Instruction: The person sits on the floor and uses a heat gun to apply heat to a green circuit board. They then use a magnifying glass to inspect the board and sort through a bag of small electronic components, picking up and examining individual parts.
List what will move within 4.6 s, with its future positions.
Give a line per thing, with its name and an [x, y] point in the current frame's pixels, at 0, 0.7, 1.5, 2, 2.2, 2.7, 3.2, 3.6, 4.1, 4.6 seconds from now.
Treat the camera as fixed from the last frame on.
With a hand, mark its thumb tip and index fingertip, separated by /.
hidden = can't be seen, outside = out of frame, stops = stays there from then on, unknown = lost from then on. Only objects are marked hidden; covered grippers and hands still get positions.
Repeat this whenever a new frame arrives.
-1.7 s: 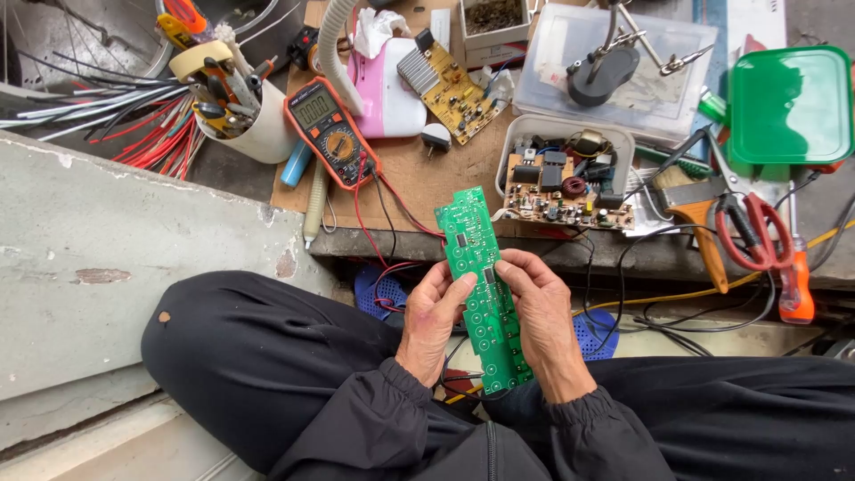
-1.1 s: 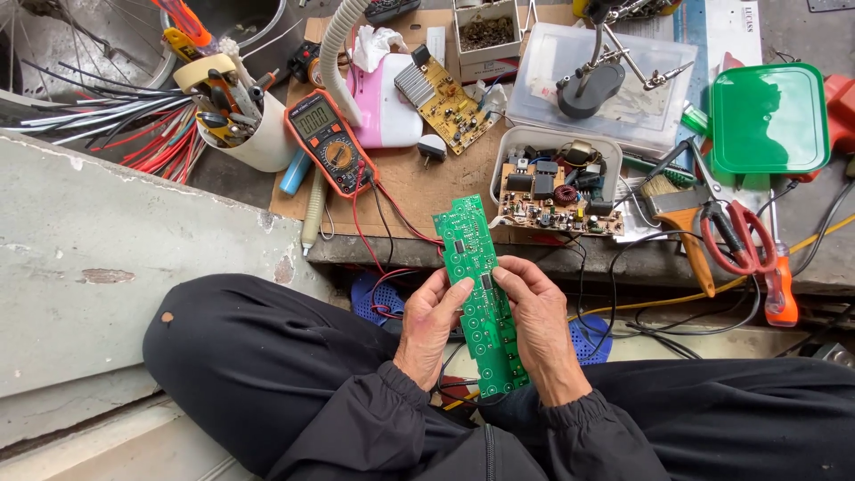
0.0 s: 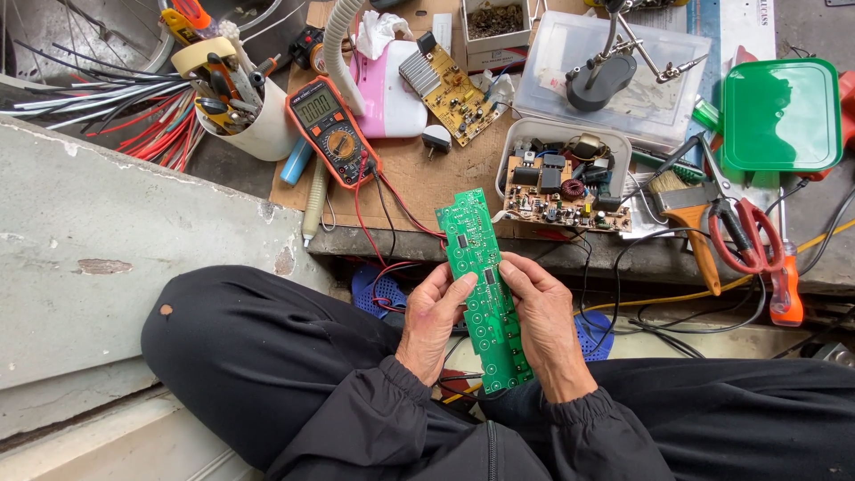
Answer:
left hand: [476, 275]/[476, 259] [467, 259]/[477, 252] [471, 256]/[479, 249] [475, 261]/[462, 246] [476, 261]/[463, 247] [475, 262]/[461, 249] [475, 260]/[461, 251] [475, 259]/[463, 250] [486, 265]/[481, 253] [493, 266]/[491, 263]
right hand: [503, 267]/[500, 255] [482, 282]/[478, 264] [492, 274]/[486, 263] [505, 274]/[507, 253] stops

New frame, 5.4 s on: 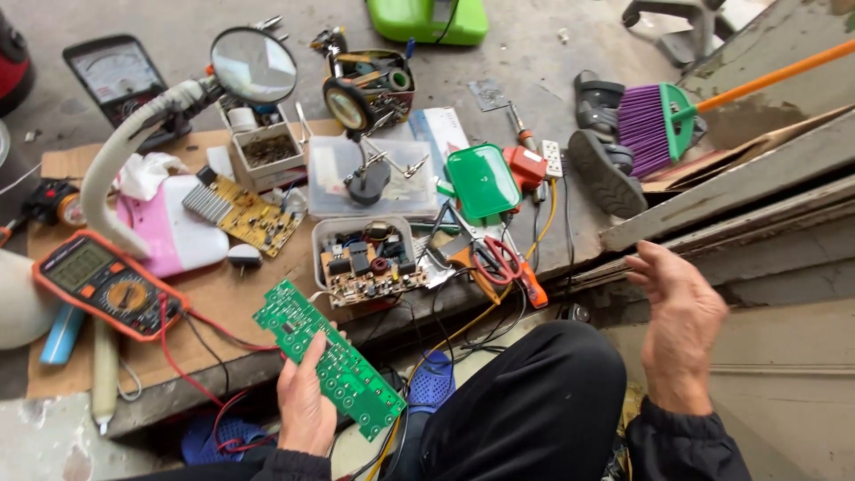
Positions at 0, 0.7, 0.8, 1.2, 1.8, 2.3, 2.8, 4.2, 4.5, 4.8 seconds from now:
long green circuit board: [329, 359] [296, 363] [291, 366] [286, 369] [302, 363] [323, 351] stops
green plastic lid: [482, 180] [488, 180] [486, 180] [473, 173] [461, 173] stops
orange soldering gun: [525, 166] [525, 166] [525, 166] [525, 166] [541, 168] [587, 232] [448, 337] [421, 359] stops
left hand: [318, 341]/[322, 327] [295, 360]/[297, 349] [292, 364]/[292, 352] [294, 372]/[292, 358] [310, 370]/[313, 353] [291, 334]/[317, 320] [266, 331]/[313, 316] stops
right hand: [659, 257]/[646, 245] [517, 204]/[522, 205] [519, 204]/[520, 208] [490, 199]/[487, 201] [532, 180]/[531, 190] [601, 190]/[595, 186] [416, 358]/[445, 293] [392, 389]/[406, 345] stops

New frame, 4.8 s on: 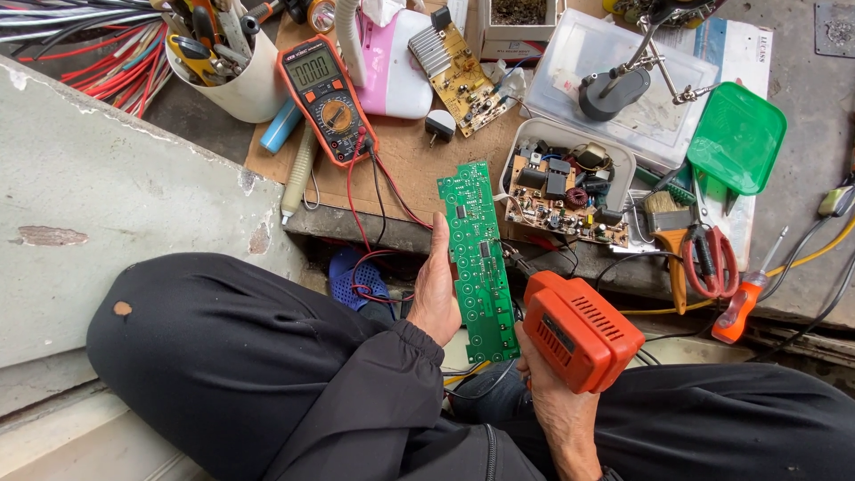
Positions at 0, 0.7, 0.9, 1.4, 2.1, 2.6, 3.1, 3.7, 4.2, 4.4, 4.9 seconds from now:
orange soldering gun: [580, 331] [579, 331] [579, 331] [580, 330] [579, 329] [579, 328] [579, 328] [599, 333] [611, 333] [614, 332] [619, 330]
left hand: [433, 222]/[473, 220] [434, 221]/[473, 221] [433, 222]/[474, 221] [431, 221]/[468, 218] [431, 222]/[469, 219] [431, 222]/[465, 217] [429, 221]/[469, 222] [434, 218]/[481, 216] [431, 217]/[491, 222] [435, 221]/[486, 221] [429, 218]/[483, 222]
right hand: [520, 334]/[557, 300] [519, 335]/[559, 298] [519, 335]/[561, 299] [522, 333]/[548, 302] [518, 335]/[563, 293] [518, 334]/[559, 294] [519, 333]/[558, 296] [537, 330]/[542, 322] [540, 328]/[551, 311] [543, 327]/[554, 311] [546, 324]/[556, 307]

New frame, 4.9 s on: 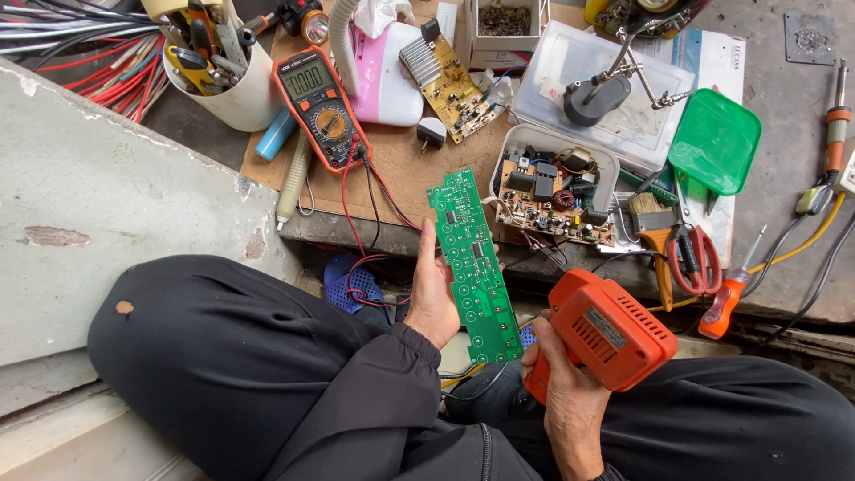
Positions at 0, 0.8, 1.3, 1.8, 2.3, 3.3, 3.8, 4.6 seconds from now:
long green circuit board: [474, 267] [466, 268] [461, 250] [447, 200] [443, 181] stops
orange soldering gun: [609, 331] [717, 251] [719, 260] [719, 261] [718, 263] [776, 221] [769, 209] [769, 209]
left hand: [423, 224]/[476, 228] [449, 223]/[467, 239] [445, 209]/[454, 230] [458, 173]/[441, 179] [474, 220]/[481, 201] [466, 226]/[471, 209] [518, 245]/[519, 227] [485, 56]/[500, 42]
right hand: [539, 327]/[549, 310] [701, 233]/[670, 246] [700, 242]/[667, 254] [702, 242]/[671, 255] [711, 248]/[670, 258] [774, 200]/[751, 203] [700, 195]/[686, 189] [517, 85]/[512, 71]

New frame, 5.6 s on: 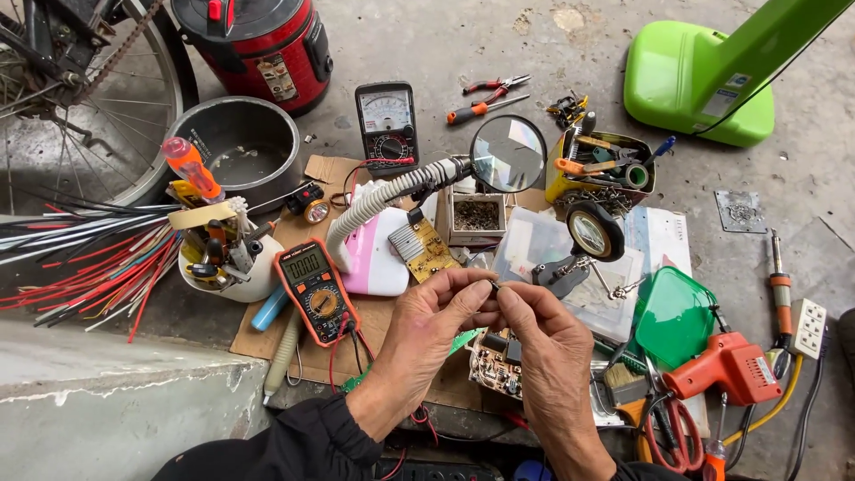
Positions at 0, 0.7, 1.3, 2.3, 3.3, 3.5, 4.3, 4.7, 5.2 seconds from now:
helping-hands magnifier with black base: [578, 257] [578, 257] [587, 258] [438, 344] [442, 337] [440, 337] [442, 335] stops
tiny dark electronic component: [494, 285] [498, 284] [490, 264] [414, 252] hidden hidden [414, 242] stops
left hand: [483, 293]/[495, 281] [487, 296]/[498, 285] [483, 268]/[484, 260] [392, 268]/[414, 243] [389, 269]/[410, 241] [382, 261]/[403, 241] [393, 266]/[407, 244] [399, 272]/[409, 243] [403, 270]/[415, 243]
right hand: [507, 301]/[494, 292] [502, 307]/[494, 291] [576, 256]/[573, 254] [455, 352]/[428, 383] [453, 351]/[435, 373] [452, 351]/[433, 373] [452, 350]/[434, 370] stops

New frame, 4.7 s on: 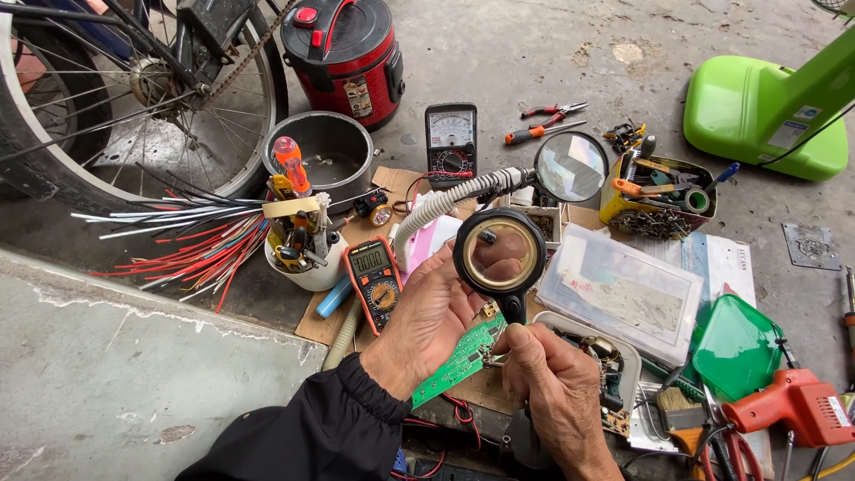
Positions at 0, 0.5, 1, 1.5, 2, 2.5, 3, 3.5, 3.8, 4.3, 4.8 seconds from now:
tiny dark electronic component: [488, 237] [491, 235] [494, 236] [498, 239] [498, 240] [498, 238] [503, 239] [504, 241] stops
left hand: [476, 259]/[483, 236] [481, 256]/[490, 236] [481, 256]/[490, 236] [481, 249]/[496, 238] [480, 248]/[497, 237] [495, 260]/[493, 250] [503, 264]/[502, 250] [505, 266]/[507, 247] [509, 269]/[505, 251] [509, 266]/[512, 244] [508, 262]/[512, 242]

